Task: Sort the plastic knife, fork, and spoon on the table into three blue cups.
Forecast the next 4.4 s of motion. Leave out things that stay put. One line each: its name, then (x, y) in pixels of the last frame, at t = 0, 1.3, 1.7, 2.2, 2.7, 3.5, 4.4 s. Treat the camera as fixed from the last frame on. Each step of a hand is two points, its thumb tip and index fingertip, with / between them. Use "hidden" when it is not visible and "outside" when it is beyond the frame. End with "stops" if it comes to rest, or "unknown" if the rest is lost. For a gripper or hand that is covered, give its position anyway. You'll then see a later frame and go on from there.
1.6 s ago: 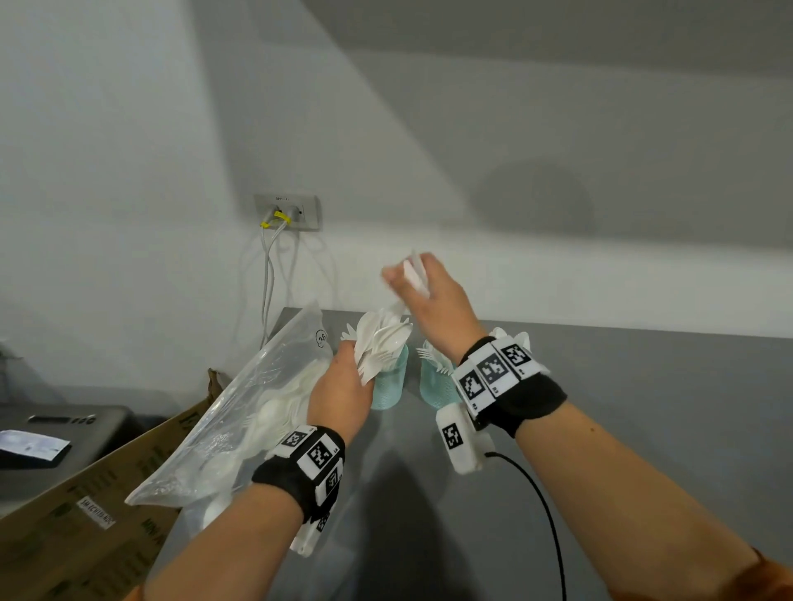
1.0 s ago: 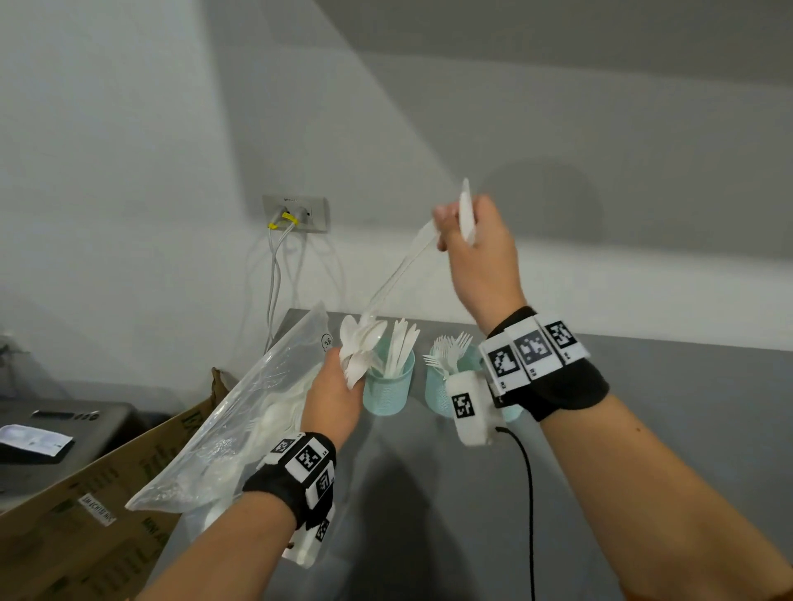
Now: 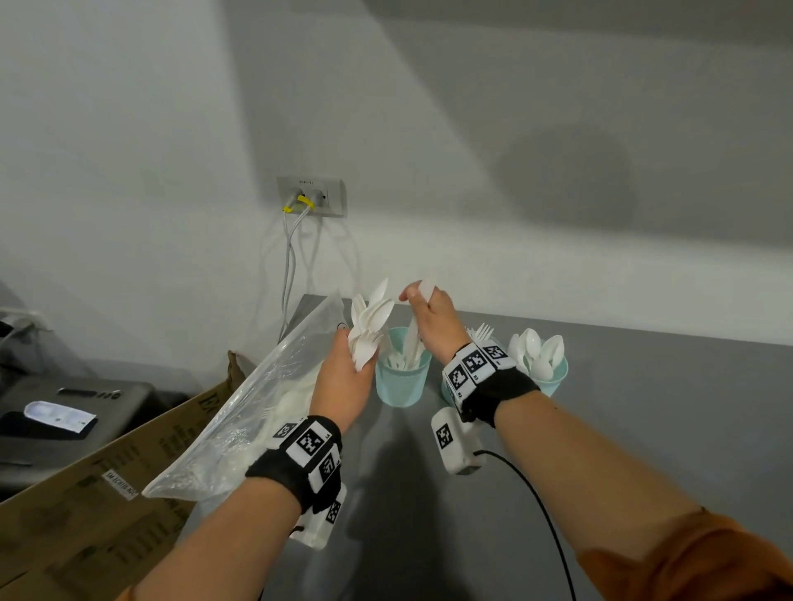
bunch of white plastic cutlery: (368, 325) (406, 330) (420, 315) (433, 315) (435, 313) (445, 338) (443, 346)
white plastic fork: (426, 291) (468, 238) (466, 330) (584, 270) (534, 302) hidden hidden
left hand: (375, 341)/(367, 332) (403, 360)/(391, 335) (424, 342)/(408, 324) (438, 337)/(426, 328) (445, 337)/(438, 334) (458, 350)/(463, 356) (452, 335)/(475, 372)
right hand: (411, 285)/(398, 302) (477, 214)/(474, 211) (420, 333)/(434, 328) (541, 254)/(548, 250) (514, 298)/(504, 296) (497, 281)/(484, 262) (465, 321)/(473, 318)

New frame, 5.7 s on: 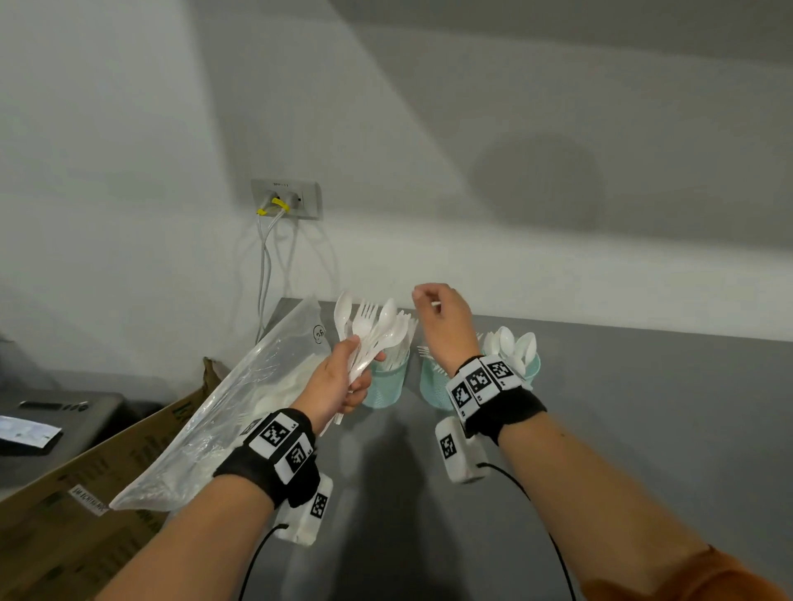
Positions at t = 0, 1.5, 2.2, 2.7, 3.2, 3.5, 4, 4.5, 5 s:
bunch of white plastic cutlery: (367, 337) (369, 336) (362, 328) (403, 328) (407, 334) (427, 322) (534, 322) (598, 316) (556, 328)
white plastic fork: hidden hidden hidden (425, 304) (481, 330) (470, 342) hidden hidden hidden
left hand: (353, 335)/(384, 360) (374, 328)/(375, 363) (367, 334)/(377, 348) (401, 344)/(408, 347) (401, 342)/(407, 352) (427, 337)/(434, 335) (519, 373)/(508, 353) (504, 371)/(506, 362) (519, 372)/(513, 367)
right hand: (415, 291)/(412, 289) (442, 237)/(445, 239) (406, 284)/(399, 285) (426, 287)/(429, 287) (493, 296)/(481, 291) (488, 317)/(457, 332) (505, 327)/(501, 342) (565, 312)/(564, 329) (518, 348)/(535, 359)

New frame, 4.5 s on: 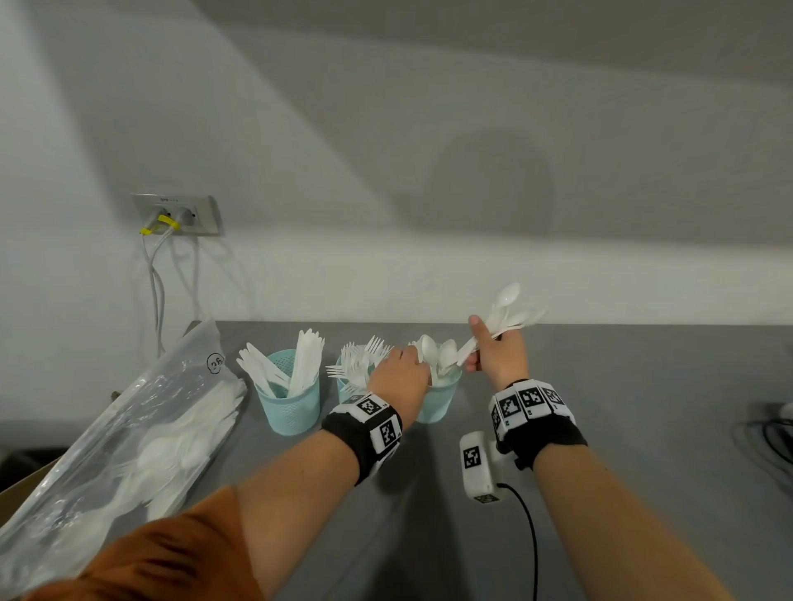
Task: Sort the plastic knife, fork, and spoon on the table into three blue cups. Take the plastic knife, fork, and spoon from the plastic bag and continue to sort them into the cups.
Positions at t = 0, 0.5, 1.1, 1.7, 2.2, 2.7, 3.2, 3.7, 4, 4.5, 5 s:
clear zip bag of cutlery: (130, 465) (130, 465) (130, 465) (179, 435) (109, 516) (294, 475) (304, 502) (381, 488) (358, 489) (363, 489) (355, 506)
bunch of white plastic cutlery: (501, 320) (463, 335) (442, 356) hidden hidden hidden hidden hidden hidden hidden hidden
left hand: (417, 383)/(421, 372) (431, 383)/(427, 378) (429, 380)/(429, 377) (136, 428)/(136, 398) outside/(32, 527) (189, 460)/(196, 455) (455, 491)/(457, 473) (258, 434)/(273, 439) (220, 453)/(227, 445) (288, 515)/(280, 449) (279, 507)/(255, 506)
right hand: (470, 318)/(471, 335) (428, 358)/(445, 368) (446, 372)/(445, 352) (264, 431)/(254, 432) (175, 460)/(141, 425) (399, 435)/(401, 436) (467, 485)/(468, 486) (540, 461)/(534, 468) (477, 450)/(484, 438) (441, 487)/(436, 452) (436, 481)/(435, 489)

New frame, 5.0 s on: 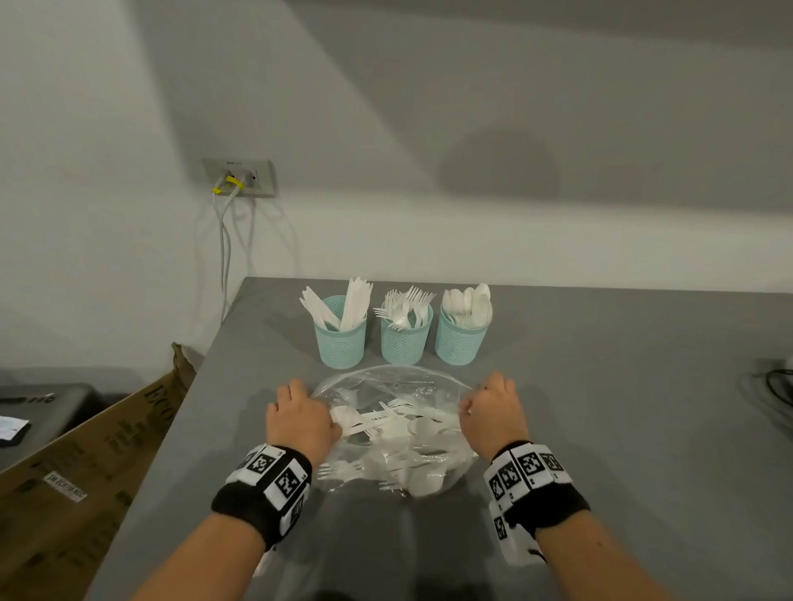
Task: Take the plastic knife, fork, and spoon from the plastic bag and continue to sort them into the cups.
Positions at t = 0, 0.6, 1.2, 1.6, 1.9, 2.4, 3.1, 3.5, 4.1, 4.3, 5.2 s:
clear zip bag of cutlery: (394, 434) (404, 406) (401, 411) (393, 414) (398, 423) (402, 418) (401, 419) (398, 418) (397, 417) (399, 417) (390, 420)
bunch of white plastic cutlery, mostly forks: hidden hidden hidden hidden hidden hidden hidden hidden hidden (376, 417) (388, 391)
left hand: (340, 417)/(319, 417) (301, 383)/(314, 378) (317, 412)/(322, 381) (318, 418)/(333, 381) (331, 461)/(335, 375) (332, 447)/(344, 365) (331, 441)/(341, 374) (330, 438)/(336, 374) (327, 437)/(337, 368) (331, 436)/(338, 366) (319, 436)/(329, 369)
right hand: (471, 400)/(469, 408) (515, 407)/(487, 395) (512, 424)/(476, 392) (464, 413)/(445, 397) (436, 451)/(428, 407) (392, 445)/(382, 394) (386, 404)/(374, 388) (427, 399)/(419, 391) (399, 454)/(398, 407) (399, 449)/(396, 405) (403, 423)/(402, 414)

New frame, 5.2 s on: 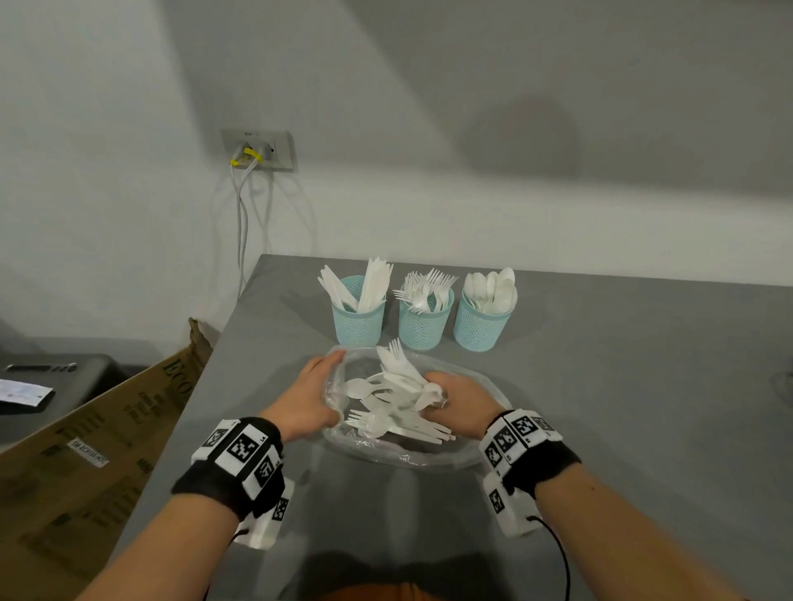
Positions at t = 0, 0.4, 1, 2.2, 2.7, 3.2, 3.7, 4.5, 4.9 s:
clear zip bag of cutlery: (411, 406) (401, 423) stops
bunch of white plastic cutlery, mostly forks: (406, 375) (396, 382) (400, 359) (416, 334) (412, 327) (416, 342) (376, 353) (368, 362) (364, 356)
left hand: (336, 418)/(347, 350) (384, 337)/(392, 329) (377, 315)/(396, 320) (419, 375)/(422, 347) (416, 367)/(418, 338) (422, 383)/(421, 359) (404, 372)/(398, 373) (399, 379)/(394, 365) (395, 380)/(388, 367)
right hand: (421, 408)/(420, 400) (403, 410)/(410, 403) (405, 387)/(407, 377) (380, 356)/(388, 339) (386, 345)/(387, 328) (374, 300)/(375, 277) (356, 325)/(366, 331) (355, 323)/(348, 329) (353, 317)/(347, 332)

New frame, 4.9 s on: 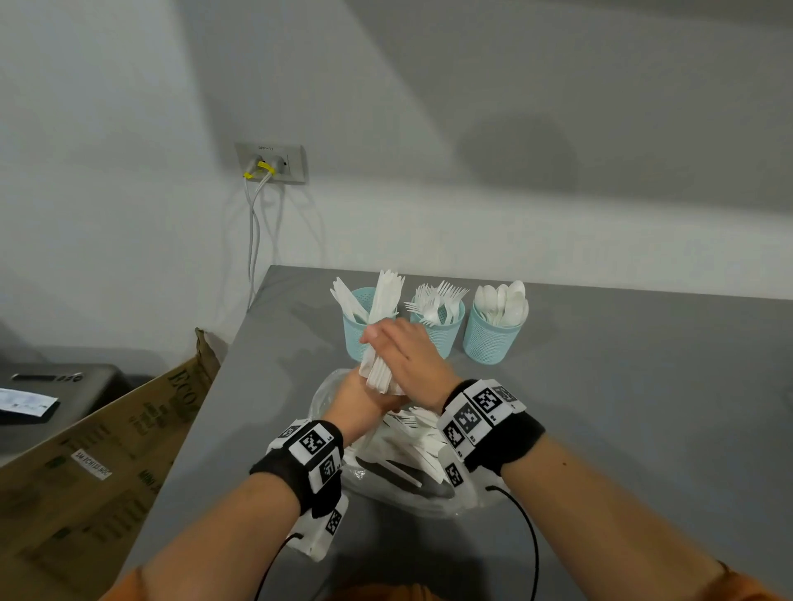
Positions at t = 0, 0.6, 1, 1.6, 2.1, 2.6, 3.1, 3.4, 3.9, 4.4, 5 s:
bunch of white plastic cutlery, mostly forks: (378, 369) (379, 328) (376, 315) (357, 306) (323, 292) (351, 294) (369, 285) (382, 280) (397, 282) (388, 276) (391, 278)
white plastic knife: hidden hidden hidden (399, 269) (379, 293) hidden hidden hidden hidden hidden hidden
white plastic fork: hidden hidden hidden hidden hidden (379, 253) (413, 258) (435, 275) (486, 253) (470, 267) (468, 263)
left hand: (409, 393)/(402, 380) (419, 337)/(415, 338) (405, 327)/(404, 331) (400, 327)/(392, 315) (358, 293)/(362, 289) (390, 301)/(392, 304) (398, 292)/(388, 285) (409, 295)/(401, 275) (436, 294)/(421, 298) (414, 276)/(412, 287) (413, 296)/(405, 288)
right hand: (369, 330)/(361, 345) (407, 291)/(400, 273) (386, 298)/(381, 288) (427, 235)/(425, 233) (386, 274)/(388, 276) (381, 243)/(382, 253) (378, 254)/(398, 255) (397, 280)/(414, 264) (439, 247)/(455, 236) (449, 269)/(460, 259) (464, 254)/(452, 238)

